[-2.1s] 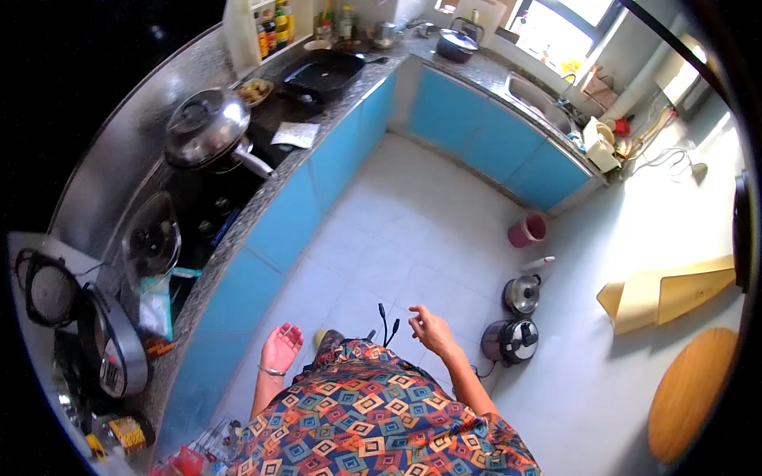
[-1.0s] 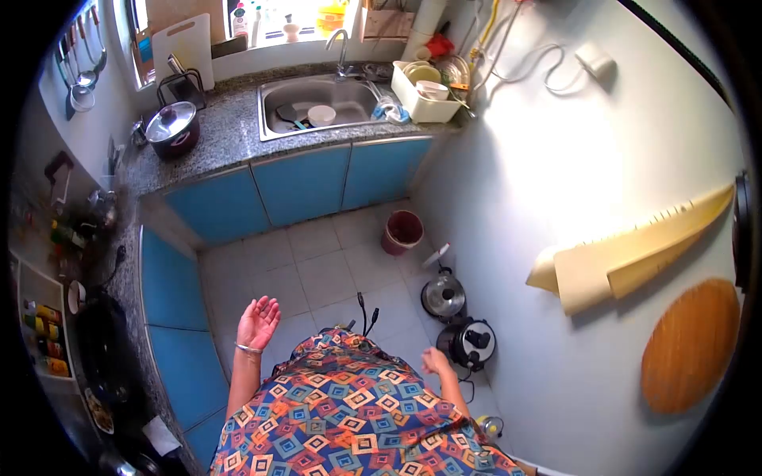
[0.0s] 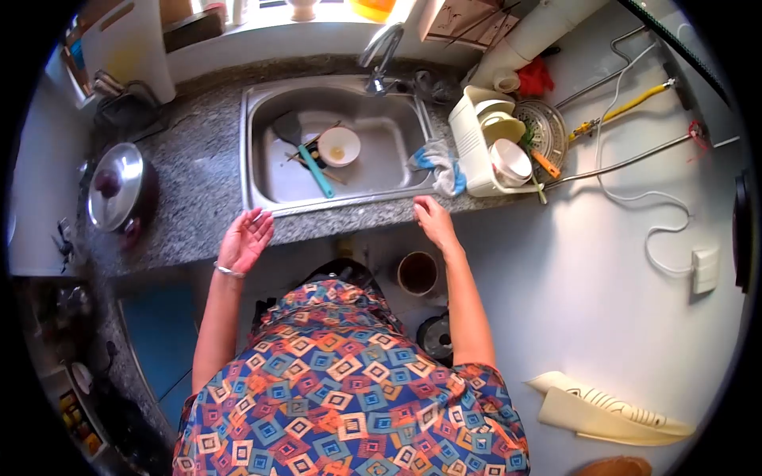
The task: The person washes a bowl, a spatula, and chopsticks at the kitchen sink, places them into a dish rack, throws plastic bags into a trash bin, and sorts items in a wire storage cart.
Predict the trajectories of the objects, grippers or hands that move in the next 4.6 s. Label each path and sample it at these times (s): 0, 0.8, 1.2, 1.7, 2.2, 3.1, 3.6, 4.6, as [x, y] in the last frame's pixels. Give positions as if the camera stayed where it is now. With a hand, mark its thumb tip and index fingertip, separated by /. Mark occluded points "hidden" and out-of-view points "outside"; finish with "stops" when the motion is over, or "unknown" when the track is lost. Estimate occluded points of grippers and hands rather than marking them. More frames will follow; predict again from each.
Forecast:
white bowl with red rim: [338, 146] [338, 146] [338, 146] [338, 146] [338, 146] [379, 194] [364, 201] [265, 135]
chrome faucet lever: [394, 86] [444, 131] [443, 139] [431, 134] [441, 134] stops
left hand: [244, 211]/[258, 210] [332, 122]/[343, 126] [353, 129]/[364, 132] [358, 139]/[363, 140] [303, 175]/[315, 176] [300, 189]/[323, 189] [320, 192]/[334, 196] [225, 127]/[254, 123]
right hand: [417, 207]/[417, 202] [444, 142]/[449, 129] [442, 154]/[451, 139] [437, 135]/[439, 134] [421, 170]/[425, 171] [389, 213]/[382, 219] [393, 211]/[384, 206] [558, 71]/[552, 58]

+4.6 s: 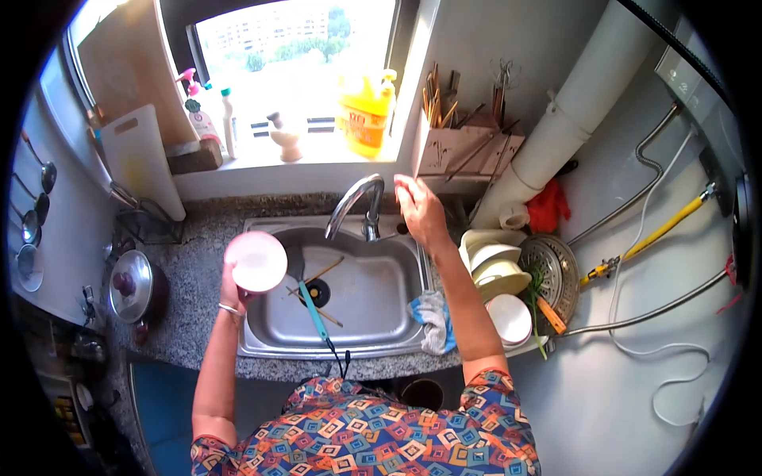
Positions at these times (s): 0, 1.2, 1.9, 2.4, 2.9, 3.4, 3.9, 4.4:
white bowl with red rim: [256, 262] [339, 113] [313, 247] [306, 265] [294, 259] [307, 260] [313, 270] [305, 279]
left hand: [232, 258]/[247, 254] [313, 100]/[331, 112] [294, 242]/[308, 245] [284, 262]/[300, 262] [278, 255]/[294, 255] [287, 256]/[304, 257] [292, 264]/[308, 265] [287, 273]/[305, 272]
right hand: [403, 190]/[400, 181] [386, 85]/[379, 65] [405, 297]/[404, 292] [385, 237]/[384, 229] [373, 246]/[371, 240] [377, 242]/[378, 237] [388, 230]/[388, 230] [437, 215]/[439, 211]

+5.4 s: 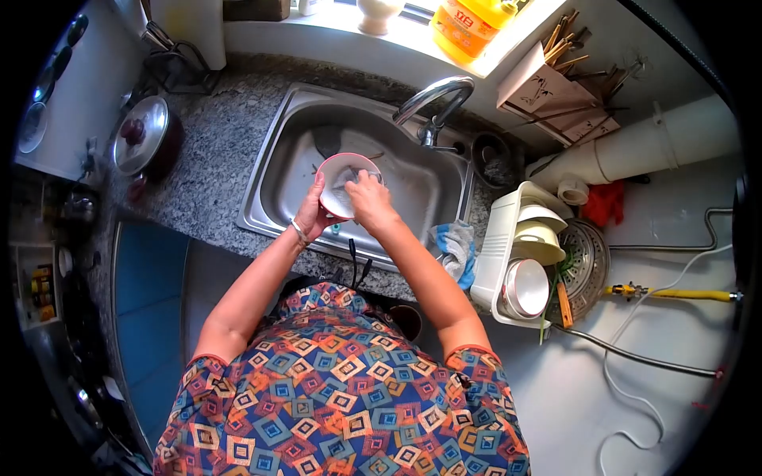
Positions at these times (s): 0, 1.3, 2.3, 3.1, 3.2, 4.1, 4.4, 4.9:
small grey dishcloth: [346, 180] [353, 189] [417, 168] [358, 202] [362, 156] [403, 170] [405, 162] [384, 149]
left hand: [319, 172]/[342, 176] [324, 176]/[325, 173] [322, 181]/[327, 178] [339, 173]/[345, 173] [341, 174]/[347, 178] [325, 168]/[338, 176] [344, 167]/[358, 161] [372, 196]/[378, 185]
right hand: [353, 196]/[350, 185] [355, 211]/[344, 205] [416, 175]/[415, 162] [362, 200]/[355, 194] [360, 181]/[358, 180] [396, 160]/[382, 157] [405, 164]/[401, 160] [392, 145]/[375, 145]

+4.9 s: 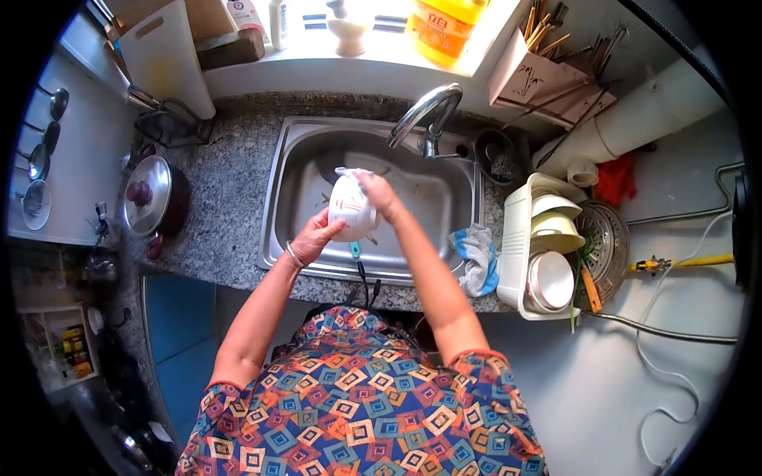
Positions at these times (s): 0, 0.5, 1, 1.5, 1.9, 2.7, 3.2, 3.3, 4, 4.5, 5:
white bowl with red rim: [352, 207] [343, 198] [321, 209] [224, 208] [236, 206] stops
grey spatula with teal handle: [355, 248] [355, 248] [355, 248] [348, 175] [328, 185] [366, 215] [394, 223] [390, 218] [394, 208] [407, 216] [356, 191]
small grey dishcloth: [351, 175] [331, 191] [350, 193] [364, 227] [347, 241] [397, 168] [408, 182] [389, 193] [409, 172] [416, 165] [437, 178]
left hand: [344, 221]/[351, 210] [325, 200]/[333, 189] [301, 199]/[308, 190] [247, 209]/[245, 207] [253, 199]/[246, 190] [350, 253]/[357, 251] [367, 265]/[375, 262] [365, 260]/[373, 257] [363, 251]/[372, 250] [370, 254]/[377, 253] [339, 242]/[331, 250]
right hand: [358, 170]/[345, 172] [337, 207]/[332, 186] [362, 198]/[360, 190] [354, 235]/[365, 223] [336, 232]/[347, 235] [399, 176]/[400, 158] [414, 193]/[405, 182] [400, 203]/[391, 192] [418, 183]/[409, 170] [413, 169]/[400, 160] [442, 179]/[441, 163]

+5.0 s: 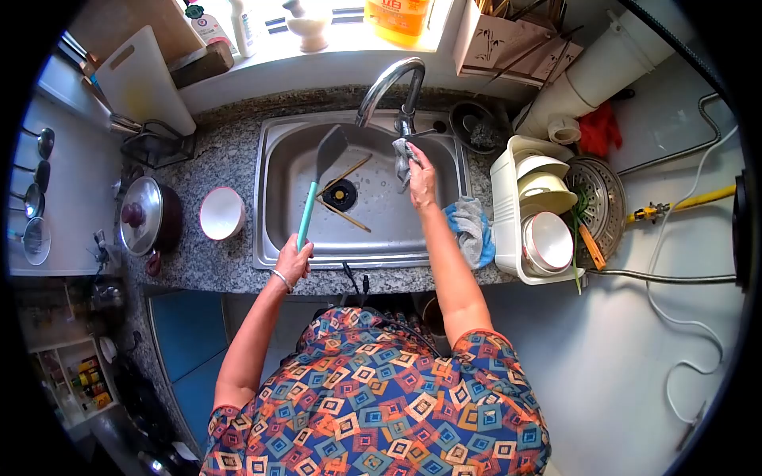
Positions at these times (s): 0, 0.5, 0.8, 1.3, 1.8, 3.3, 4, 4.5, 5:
grey spatula with teal handle: [313, 190] [326, 200] [333, 202] [329, 206] [344, 210] [321, 191] [313, 184] [318, 204] [328, 203]
small grey dishcloth: [404, 161] [393, 161] [347, 170] [340, 173] [371, 146] [390, 135] [308, 194] [386, 197] [365, 251]
left hand: [310, 240]/[305, 249] [311, 240]/[307, 244] [317, 241]/[316, 246] [310, 247]/[304, 248] [316, 253]/[313, 256] [305, 231]/[306, 240] [299, 208]/[301, 227] [304, 225]/[307, 243] [319, 210]/[323, 219]
right hand: [409, 160]/[406, 144] [401, 157]/[402, 141] [358, 184]/[339, 169] [349, 193]/[330, 179] [383, 160]/[371, 144] [393, 143]/[394, 131] [330, 206]/[311, 190] [387, 197]/[381, 187] [413, 138]/[412, 140]

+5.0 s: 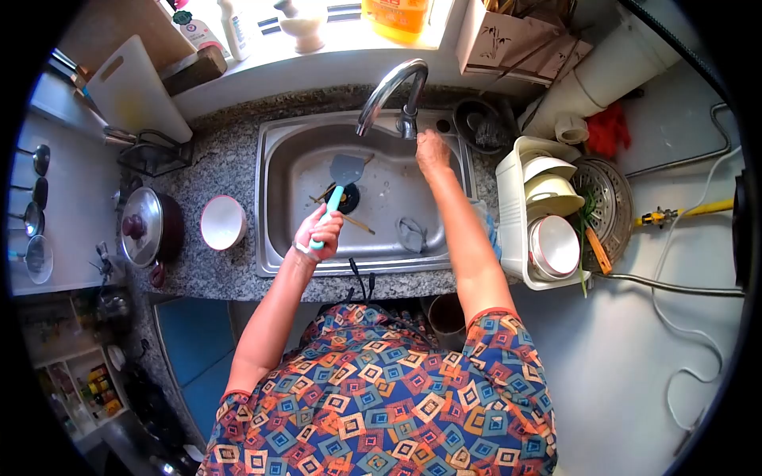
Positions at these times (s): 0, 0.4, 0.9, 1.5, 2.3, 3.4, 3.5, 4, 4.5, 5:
grey spatula with teal handle: [336, 198] [304, 180] [281, 185] [280, 185] [277, 189] [295, 218] [295, 219] [291, 216] [296, 229] [279, 207]
chrome faucet lever: [424, 137] [404, 141] stops
left hand: [326, 204]/[330, 214] [306, 164]/[319, 168] [301, 167]/[311, 163] [299, 163]/[314, 163] [297, 177]/[303, 182] [320, 217]/[328, 224] [319, 215]/[328, 222] [314, 211]/[322, 215] [327, 226]/[333, 232] [294, 193]/[306, 196]
right hand: [424, 135]/[423, 137] [319, 155]/[312, 161] [287, 183]/[292, 180] [280, 183]/[286, 177] [275, 210]/[280, 201] [316, 257]/[315, 247] [313, 255]/[313, 245] [322, 236]/[323, 232] [341, 250]/[340, 247] [289, 216]/[294, 207]

